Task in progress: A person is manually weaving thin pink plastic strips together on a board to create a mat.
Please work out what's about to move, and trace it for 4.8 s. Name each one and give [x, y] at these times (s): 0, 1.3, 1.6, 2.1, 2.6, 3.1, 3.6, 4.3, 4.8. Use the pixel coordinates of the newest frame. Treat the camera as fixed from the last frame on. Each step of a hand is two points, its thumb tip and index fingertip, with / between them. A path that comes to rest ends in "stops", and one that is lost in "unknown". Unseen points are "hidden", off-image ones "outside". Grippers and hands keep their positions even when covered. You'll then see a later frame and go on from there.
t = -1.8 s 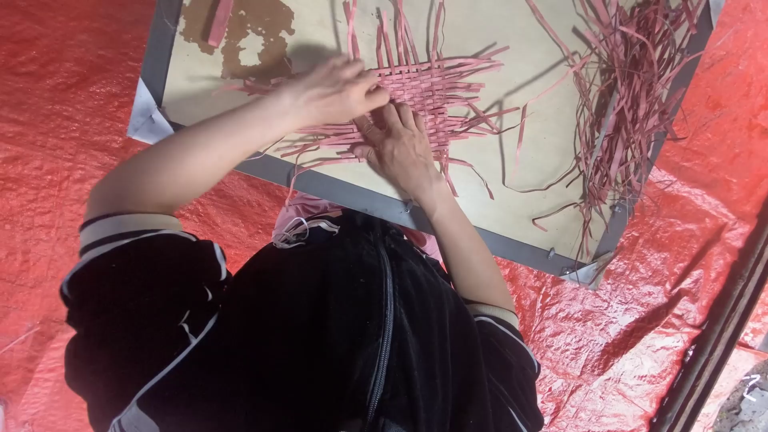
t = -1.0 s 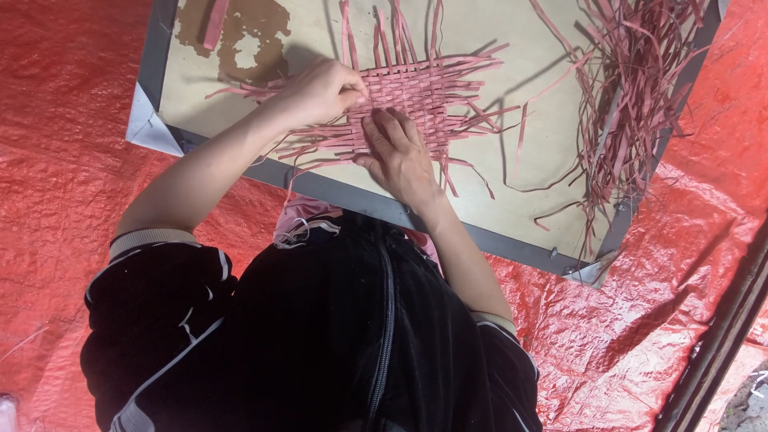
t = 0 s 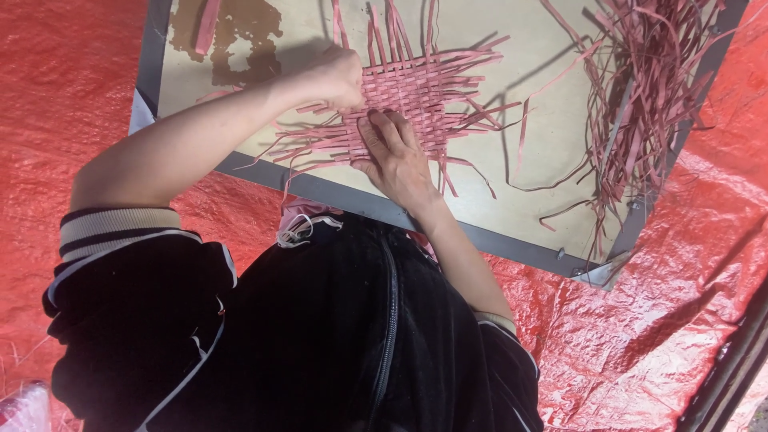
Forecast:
left hand: [346, 103]/[341, 103] [353, 103]/[355, 112] [349, 103]/[341, 117] [337, 98]/[348, 106] [337, 102]/[343, 102] [328, 105]/[342, 110] [349, 99]/[343, 110] [338, 99]/[350, 99] [356, 98]/[339, 112]
right hand: [350, 164]/[362, 121] [351, 166]/[360, 122] [351, 167]/[359, 125] [347, 165]/[356, 123] [383, 115]/[381, 109] [383, 115]/[383, 107] [380, 112]/[383, 107] [384, 116]/[376, 106] [386, 115]/[378, 104]

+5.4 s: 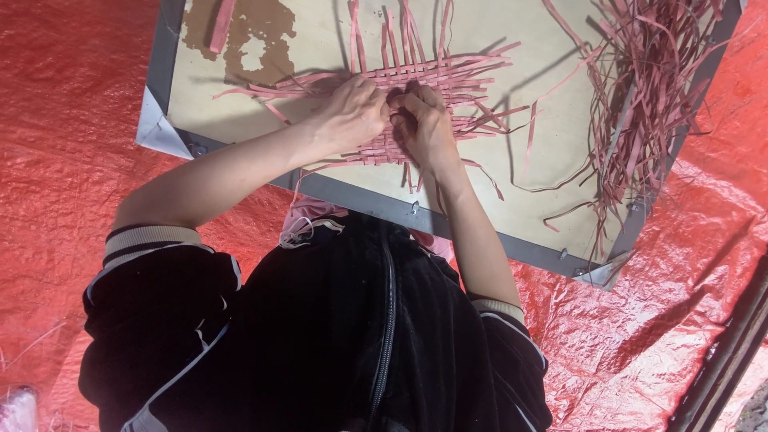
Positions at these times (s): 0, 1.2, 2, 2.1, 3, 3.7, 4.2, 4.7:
left hand: [374, 112]/[371, 105] [355, 108]/[371, 95] [362, 111]/[369, 98] [369, 107]/[367, 109] [362, 104]/[363, 112] [351, 112]/[361, 107] [387, 109]/[393, 108] [375, 106]/[389, 107]
right hand: [402, 115]/[392, 103] [395, 119]/[385, 108] [391, 123]/[385, 110] [385, 126]/[388, 116] [401, 109]/[401, 112] [434, 92]/[424, 90] [416, 118]/[406, 118] [384, 149]/[401, 116]

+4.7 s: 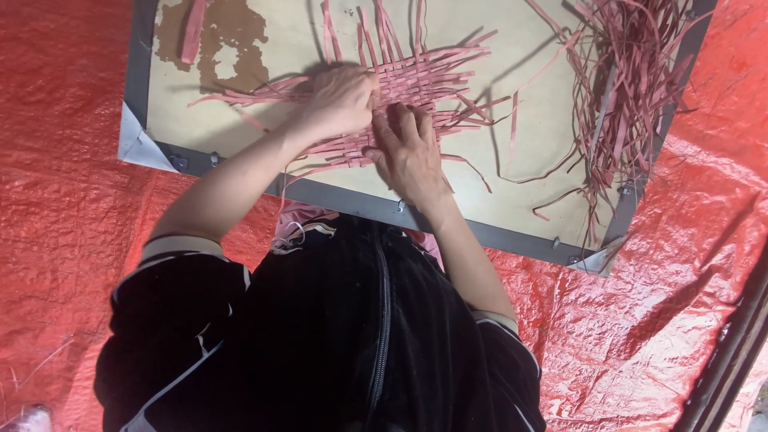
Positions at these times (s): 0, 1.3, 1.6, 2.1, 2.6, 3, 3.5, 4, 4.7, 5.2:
pink woven mat: [389, 108] [396, 105] [395, 109] [387, 110] [396, 109] [400, 129] [402, 125] [359, 103] [411, 124] [409, 120]
left hand: [354, 105]/[368, 104] [369, 97]/[363, 102] [372, 94]/[364, 109] [360, 96]/[373, 100] [371, 89]/[372, 98] [381, 113]/[379, 118] [380, 110]/[373, 113] [316, 86]/[314, 95] [380, 114]/[375, 115] [380, 107]/[374, 112]
right hand: [363, 147]/[378, 113] [376, 149]/[388, 112] [379, 151]/[390, 111] [415, 116]/[413, 112] [429, 105]/[445, 113] [451, 134]/[454, 146] [485, 174]/[464, 134] [552, 114]/[541, 107] [422, 149]/[418, 134] [423, 154]/[418, 129]

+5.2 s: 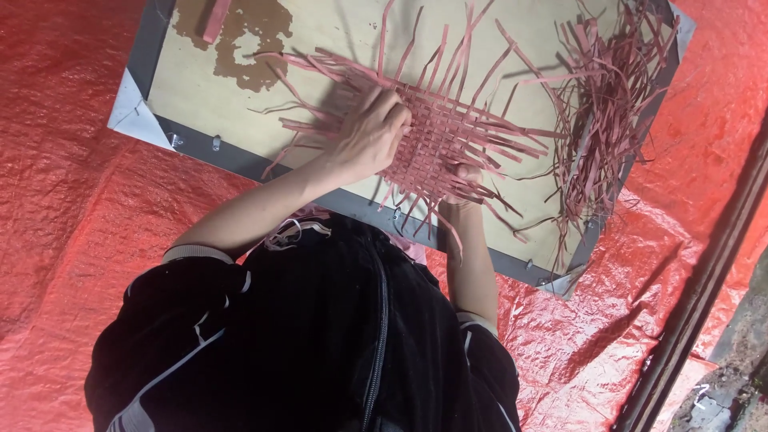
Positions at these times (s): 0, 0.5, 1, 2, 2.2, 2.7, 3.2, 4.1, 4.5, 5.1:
pink woven mat: [418, 138] [419, 144] [420, 142] [425, 136] [429, 140] [430, 144] [432, 145] [432, 140] [424, 140] [417, 141]
left hand: [406, 121]/[400, 126] [407, 130]/[399, 133] [403, 131]/[399, 133] [425, 126]/[416, 121] [417, 126]/[427, 119] [427, 118]/[420, 128] [425, 125]/[417, 130] [396, 84]/[376, 85] [395, 105]/[378, 103] [397, 116]/[365, 119]
right hand: [419, 172]/[416, 147] [446, 157]/[434, 147] [440, 154]/[436, 152] [439, 158]/[442, 147] [448, 147]/[445, 148] [451, 151]/[450, 154] [450, 150]/[443, 146] [461, 153]/[461, 163] [454, 154]/[452, 149] [443, 152]/[439, 158]

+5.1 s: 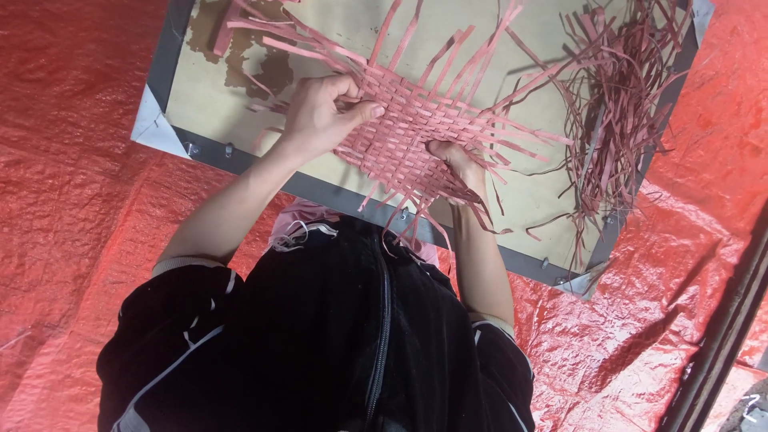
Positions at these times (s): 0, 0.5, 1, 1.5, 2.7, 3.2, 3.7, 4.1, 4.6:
pink woven mat: [406, 134] [401, 130] [398, 121] [396, 125] [389, 111] [379, 105] [387, 109] stops
left hand: [384, 110]/[352, 115] [389, 115]/[355, 109] [359, 78]/[340, 107] [359, 93]/[358, 93] [354, 96]/[354, 84] [329, 73]/[331, 60] [398, 127]/[400, 77] [393, 109]/[397, 88] [408, 123]/[411, 74]
right hand: [433, 144]/[430, 150] [422, 138]/[418, 141] [437, 120]/[428, 114] [429, 129]/[422, 133] [501, 138]/[475, 111] [497, 137]/[500, 123] [396, 122]/[414, 89] [401, 123]/[414, 103] [390, 122]/[415, 88]

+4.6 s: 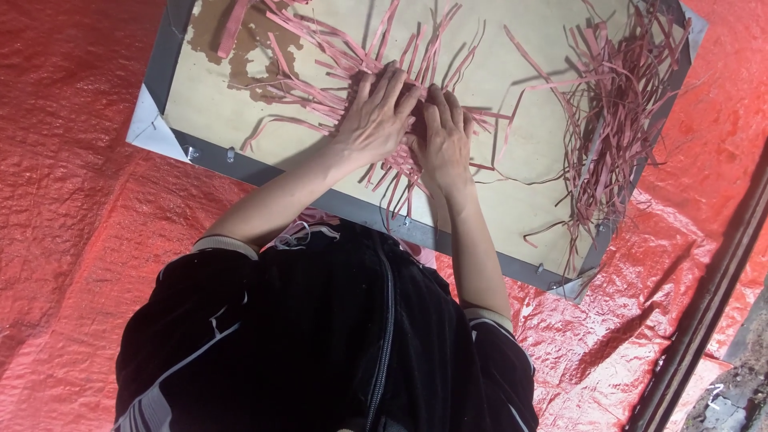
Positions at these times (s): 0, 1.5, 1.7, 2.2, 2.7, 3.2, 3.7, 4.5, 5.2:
left hand: [413, 132]/[419, 84] [337, 103]/[345, 90] [330, 118]/[329, 110] [341, 140]/[350, 131] [333, 130]/[327, 123] [341, 129]/[340, 120] [320, 134]/[331, 127] [319, 139]/[325, 129] [338, 141]/[347, 144]
right hand: [399, 135]/[423, 100] [401, 139]/[422, 112] [401, 138]/[423, 112] [400, 137]/[422, 114] [398, 142]/[421, 115] [382, 150]/[423, 109] stops

